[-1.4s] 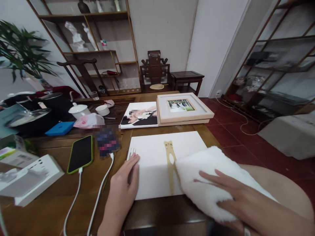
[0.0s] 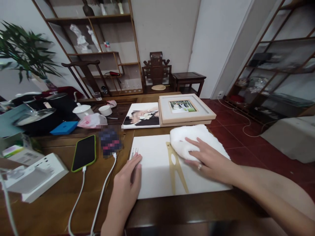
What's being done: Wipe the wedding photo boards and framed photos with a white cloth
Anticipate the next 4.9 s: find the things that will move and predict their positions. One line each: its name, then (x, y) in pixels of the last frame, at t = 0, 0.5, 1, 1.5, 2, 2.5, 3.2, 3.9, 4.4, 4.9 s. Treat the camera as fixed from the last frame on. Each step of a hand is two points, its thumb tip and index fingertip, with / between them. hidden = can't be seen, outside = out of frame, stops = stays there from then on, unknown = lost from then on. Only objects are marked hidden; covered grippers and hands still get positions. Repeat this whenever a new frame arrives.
white cloth: (197, 142) (197, 180) (181, 141) (186, 182) (173, 138) (177, 182) (159, 170) (155, 138) (196, 139) (216, 178)
black wedding photo board with white cat-print back: (175, 165) (166, 160) (172, 166) (172, 162) (171, 170) (174, 164) (191, 164) (174, 168) (174, 165) (173, 165)
left hand: (141, 167)/(143, 158) (142, 167)/(143, 157) (141, 166)/(143, 158) (141, 168)/(143, 158) (141, 167)/(143, 158) (140, 168)/(143, 158) (124, 168)/(132, 150) (138, 165)/(143, 157) (140, 166)/(143, 158) (141, 166)/(144, 158)
right hand: (191, 163)/(189, 164) (192, 213)/(185, 213) (172, 162)/(167, 155) (170, 224)/(174, 218) (160, 157)/(158, 153) (159, 226)/(155, 209) (143, 208)/(139, 196) (144, 154)/(141, 151) (183, 150)/(179, 147) (218, 207)/(207, 203)

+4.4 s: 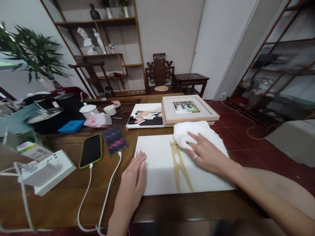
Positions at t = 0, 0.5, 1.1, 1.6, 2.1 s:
white cloth: (199, 139) (220, 177) (186, 142) (169, 174) (222, 152)
black wedding photo board with white cat-print back: (177, 164) (176, 163) (177, 166) (193, 160) (179, 164)
left hand: (145, 164)/(147, 156) (146, 164)/(148, 156) (143, 164)/(146, 154) (137, 163)/(137, 147) (144, 163)/(140, 151)
right hand: (187, 150)/(182, 146) (221, 205)/(210, 201) (168, 151)/(164, 147) (158, 213)/(156, 206) (220, 172)/(213, 170)

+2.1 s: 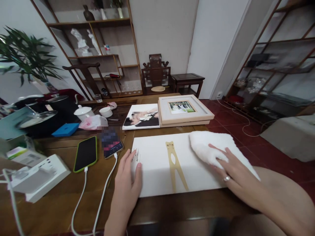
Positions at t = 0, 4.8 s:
white cloth: (217, 151) (202, 158)

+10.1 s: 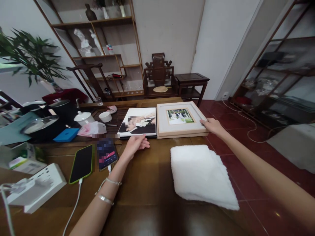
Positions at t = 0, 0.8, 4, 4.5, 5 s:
white cloth: (202, 174) (202, 174) (219, 155) (213, 181) (214, 156)
framed photo of couple on a lawn: hidden (184, 104) hidden (152, 183) (164, 180)
left hand: (148, 133)/(148, 139) (160, 119)/(158, 120) unknown

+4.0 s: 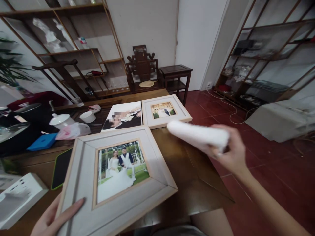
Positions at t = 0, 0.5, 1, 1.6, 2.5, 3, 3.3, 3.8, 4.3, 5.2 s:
white cloth: (198, 136) (196, 160) (193, 138) (179, 142) (179, 144) (179, 143) (179, 142) (174, 138) (183, 171) (177, 154)
framed photo of couple on a lawn: hidden (141, 174) (152, 168) stops
right hand: (210, 143)/(212, 128) (198, 149)/(197, 143) (196, 155)/(189, 156) (183, 163)/(179, 167) (183, 162)/(183, 168) (183, 161)/(180, 164) (183, 158)/(183, 162) (175, 153)/(168, 152) (180, 197)/(164, 191) (176, 173)/(163, 169)

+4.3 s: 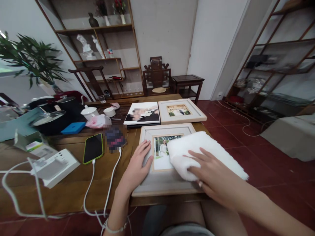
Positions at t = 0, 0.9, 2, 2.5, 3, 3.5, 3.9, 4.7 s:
white cloth: (203, 156) (196, 143) (202, 162) (193, 131) (200, 167) (182, 136) (181, 142) (190, 119)
right hand: (201, 179)/(184, 172) (195, 158)/(182, 156) (194, 187)/(179, 180) (184, 143)/(178, 137) (191, 197)/(177, 188) (176, 148)/(170, 142) (176, 158)/(165, 153) (190, 132)/(177, 133)

